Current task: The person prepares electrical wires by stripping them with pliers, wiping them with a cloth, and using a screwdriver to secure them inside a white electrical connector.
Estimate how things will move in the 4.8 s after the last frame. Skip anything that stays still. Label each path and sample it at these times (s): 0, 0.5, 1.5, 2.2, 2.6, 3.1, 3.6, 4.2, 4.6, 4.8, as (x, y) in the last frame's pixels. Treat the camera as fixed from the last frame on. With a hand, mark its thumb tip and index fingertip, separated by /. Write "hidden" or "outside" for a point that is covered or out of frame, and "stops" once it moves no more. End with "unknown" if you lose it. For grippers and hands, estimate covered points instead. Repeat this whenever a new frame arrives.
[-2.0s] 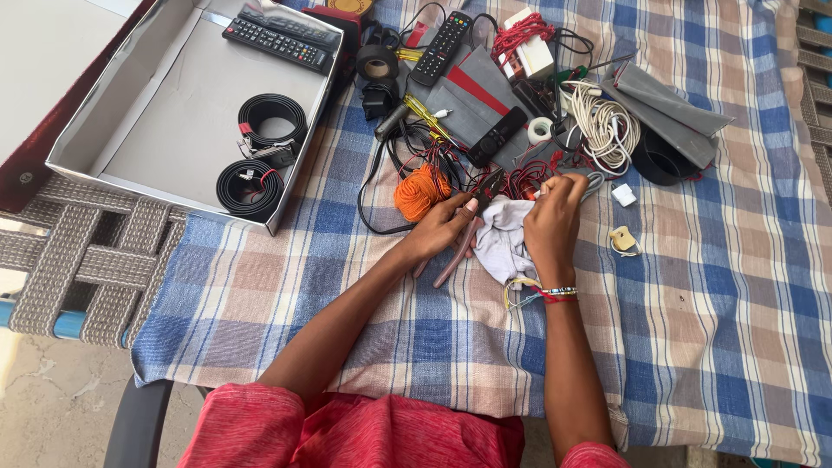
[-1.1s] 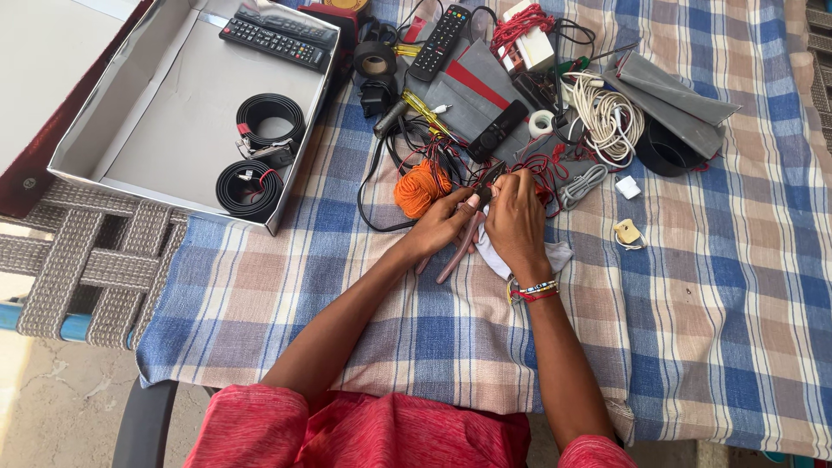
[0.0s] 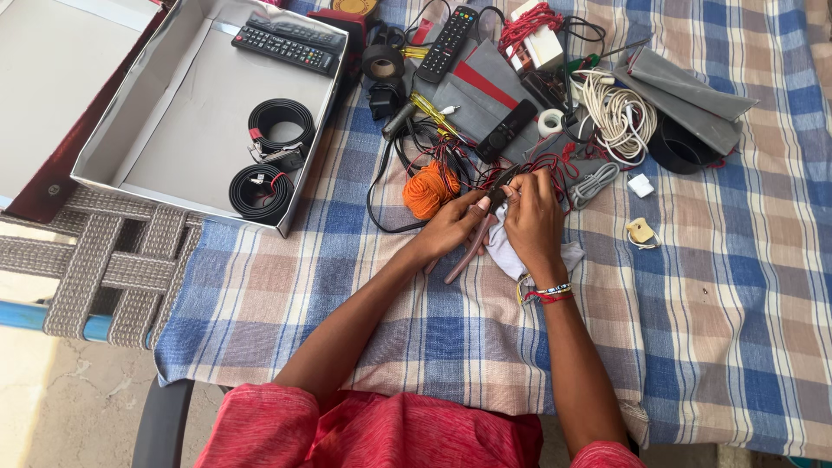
pink-handled pliers: (484, 214) (483, 212) (482, 216) (482, 214) (479, 215) (481, 215) (467, 247) stops
small crumpled white tube with red nozzle: (510, 192) (535, 182) hidden (542, 187) (545, 199) (546, 202) (515, 205) (492, 205) (484, 208) (475, 208)
left hand: (485, 200)/(493, 196) (482, 200)/(490, 198) (484, 200)/(489, 196) (471, 188)/(489, 217) (469, 189)/(488, 220) (484, 199)/(490, 206) (481, 212)/(480, 191) (488, 215)/(486, 207) (481, 210)/(483, 208) (481, 213)/(482, 212)
right hand: (505, 186)/(516, 189) (533, 179)/(541, 177) (488, 208)/(503, 191) (534, 184)/(540, 181) (550, 190)/(544, 185) (553, 195)/(543, 187) (510, 207)/(508, 195) (483, 225)/(492, 195) (479, 232)/(476, 202) (518, 207)/(519, 181)

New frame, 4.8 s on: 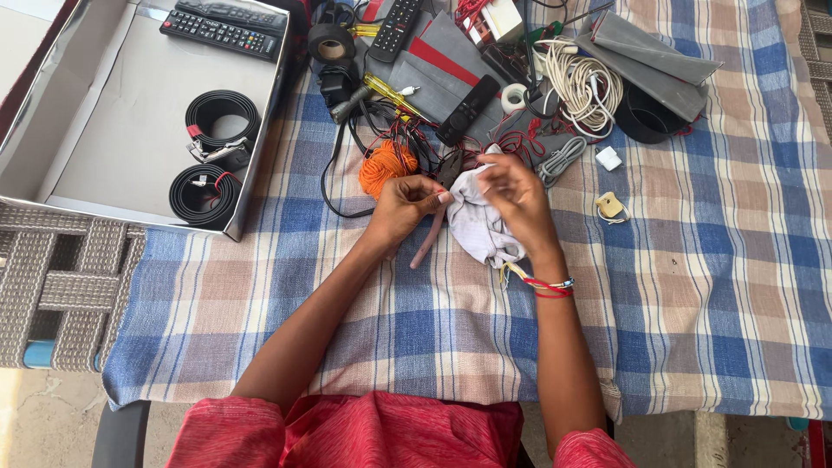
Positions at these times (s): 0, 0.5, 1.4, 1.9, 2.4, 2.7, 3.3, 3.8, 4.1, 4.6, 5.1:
small crumpled white tube with red nozzle: (438, 194) (436, 196) (450, 204) (437, 196) (445, 203) (447, 209) (436, 202) (439, 204) (450, 208) (445, 205) (444, 199)
small red cap: (534, 125) (537, 126) (474, 202) (445, 201) (448, 213) (451, 219) (456, 214) (457, 215) (465, 211) (458, 208) (464, 206)
left hand: (445, 198)/(446, 198) (445, 203)/(443, 196) (451, 209)/(452, 206) (449, 201)/(447, 200) (449, 216)/(446, 210) (448, 216)/(444, 211) (455, 220)/(446, 215) (456, 221)/(446, 212) (455, 216)/(445, 216) (447, 202)/(455, 198) (444, 205)/(444, 190)
right hand: (482, 190)/(482, 164) (531, 132)/(537, 122) (483, 193)/(483, 183) (459, 205)/(455, 189) (452, 212)/(449, 201) (452, 216)/(456, 208) (466, 206)/(465, 199) (460, 211)/(459, 214) (473, 199)/(470, 206) (476, 195)/(466, 202) (475, 196)/(466, 199)

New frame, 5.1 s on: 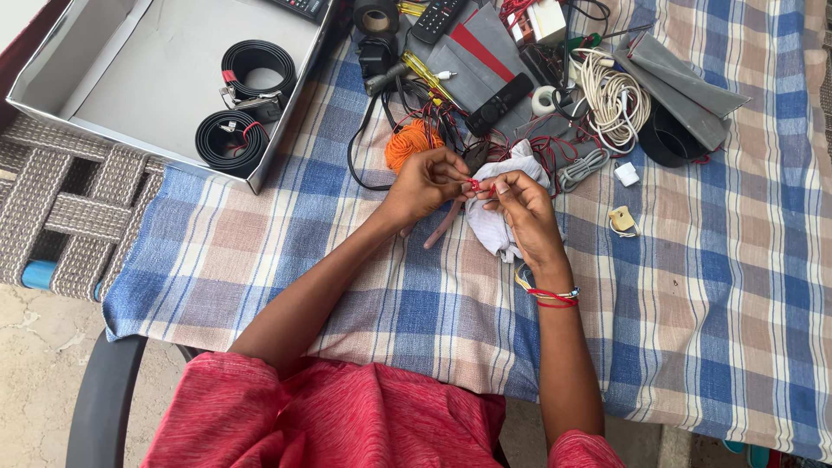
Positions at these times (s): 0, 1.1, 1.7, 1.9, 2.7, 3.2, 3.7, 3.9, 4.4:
small crumpled white tube with red nozzle: (465, 182) (467, 177) (472, 184) (474, 185) (447, 178) (461, 187) (465, 184) (466, 184) (446, 177)
left hand: (465, 188)/(467, 173) (467, 185)/(473, 171) (472, 191)/(481, 178) (476, 189)/(478, 182) (463, 196)/(469, 189) (467, 182)/(470, 185) (465, 180)/(472, 184) (468, 180)/(473, 186) (463, 197)/(475, 191)
right hand: (498, 183)/(488, 186) (501, 176)/(494, 180) (485, 179)/(488, 179) (485, 180)/(487, 182) (475, 196)/(483, 188) (473, 191)/(489, 182) (478, 195)/(479, 181) (474, 196)/(477, 181) (479, 191)/(478, 180)

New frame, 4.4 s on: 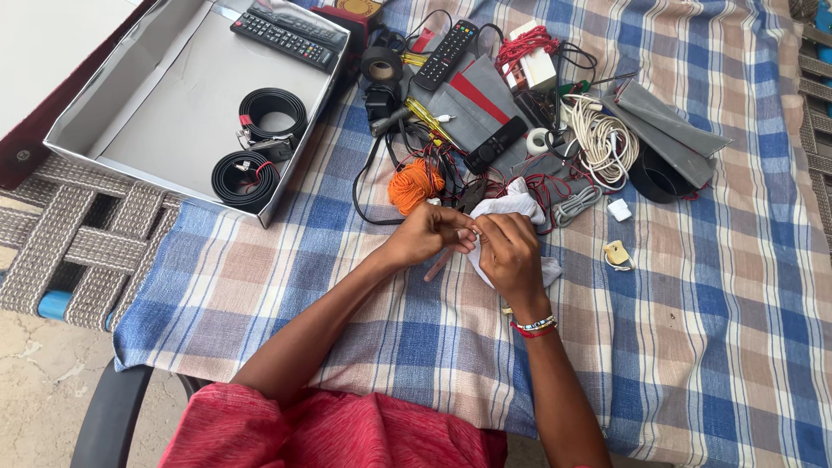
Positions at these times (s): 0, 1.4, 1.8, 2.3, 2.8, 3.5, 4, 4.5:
pink-handled pliers: (441, 261) (441, 261) (441, 261) (441, 261) (441, 261) (495, 196) (478, 210) (496, 241)
white cloth: (515, 218) (515, 218) (515, 218) (515, 218) (515, 218) (515, 218) (556, 236) (537, 252)
small crumpled white tube with red nozzle: (449, 214) (470, 215) (471, 216) (469, 215) (462, 213) (447, 210) stops
beige connector with white wire: (616, 254) (616, 254) (616, 254) (608, 247) (635, 227) (616, 201) (616, 208) (615, 216)
left hand: (466, 233)/(477, 227) (455, 215)/(468, 209) (459, 216)/(469, 213) (461, 223)/(471, 219) (457, 227)/(470, 222) (465, 258)/(471, 215) (448, 238)/(447, 205) (466, 270)/(483, 235)
right hand: (480, 228)/(478, 218) (752, 290)/(740, 298) (754, 312)/(772, 310) (601, 250)/(619, 244) (646, 227)/(633, 218) (603, 209)/(626, 198) (591, 220)/(590, 207) (568, 227)/(571, 218)

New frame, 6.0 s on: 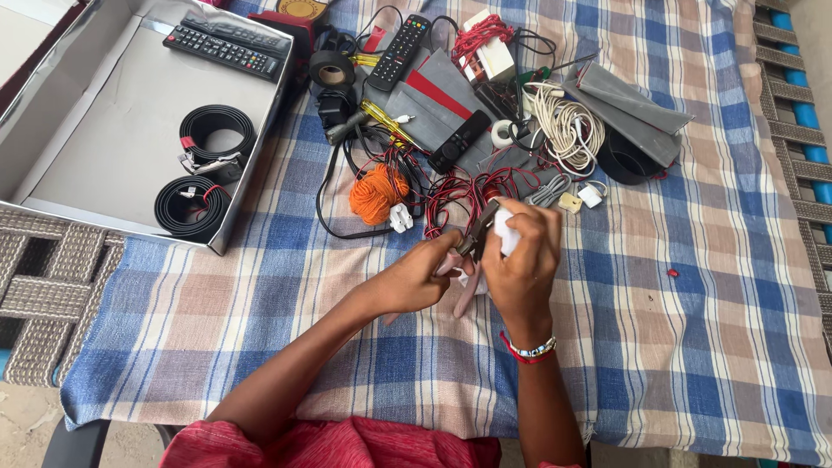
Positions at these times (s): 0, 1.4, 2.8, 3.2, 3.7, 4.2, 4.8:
pink-handled pliers: (465, 251) (444, 256) (429, 240) (428, 235) (436, 238) (427, 240) (429, 243)
white cloth: (503, 234) (479, 215) (481, 217) (485, 215) (480, 235) (475, 226) (480, 219)
left hand: (449, 272)/(468, 258) (434, 268)/(457, 233) (432, 255)/(418, 207) (434, 231)/(442, 223) (439, 241)/(438, 213) (435, 231)/(436, 240) (424, 220)/(436, 247)
right hand: (500, 222)/(510, 220) (466, 252)/(449, 220) (444, 220)/(425, 196) (457, 210)/(448, 187) (473, 201)/(465, 177) (463, 208)/(457, 189) (461, 212)/(465, 192)

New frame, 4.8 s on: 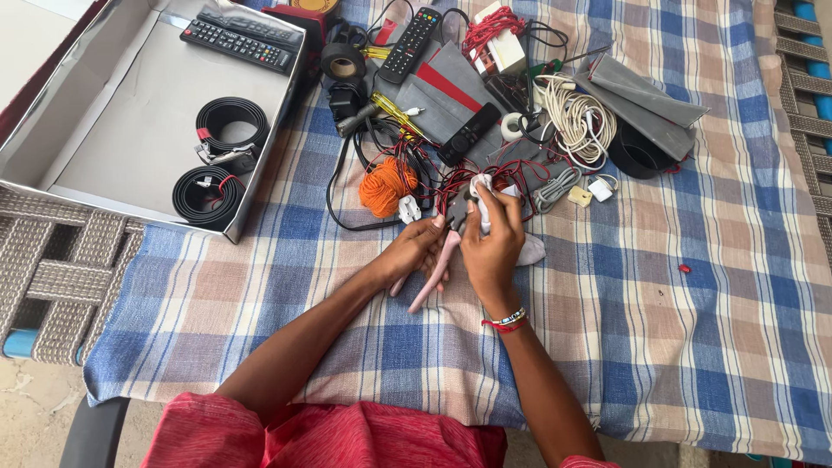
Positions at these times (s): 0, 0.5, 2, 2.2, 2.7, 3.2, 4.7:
pink-handled pliers: (442, 238) (438, 234) (432, 220) (434, 220) (427, 219) (421, 205) (405, 217)
white cloth: (494, 214) (482, 213) (495, 215) (480, 214) (491, 218) (452, 237) (446, 275)
left hand: (438, 215)/(449, 243) (444, 217)/(454, 228) (435, 243)/(445, 226) (438, 250)/(450, 227) (427, 226)/(447, 213) (421, 197)/(437, 204) (392, 187)/(445, 196)
right hand: (475, 207)/(480, 187) (472, 214)/(469, 186) (456, 219)/(452, 204) (465, 194)/(472, 186) (442, 224)/(439, 197) (411, 299)/(393, 288) (443, 271)/(439, 267)

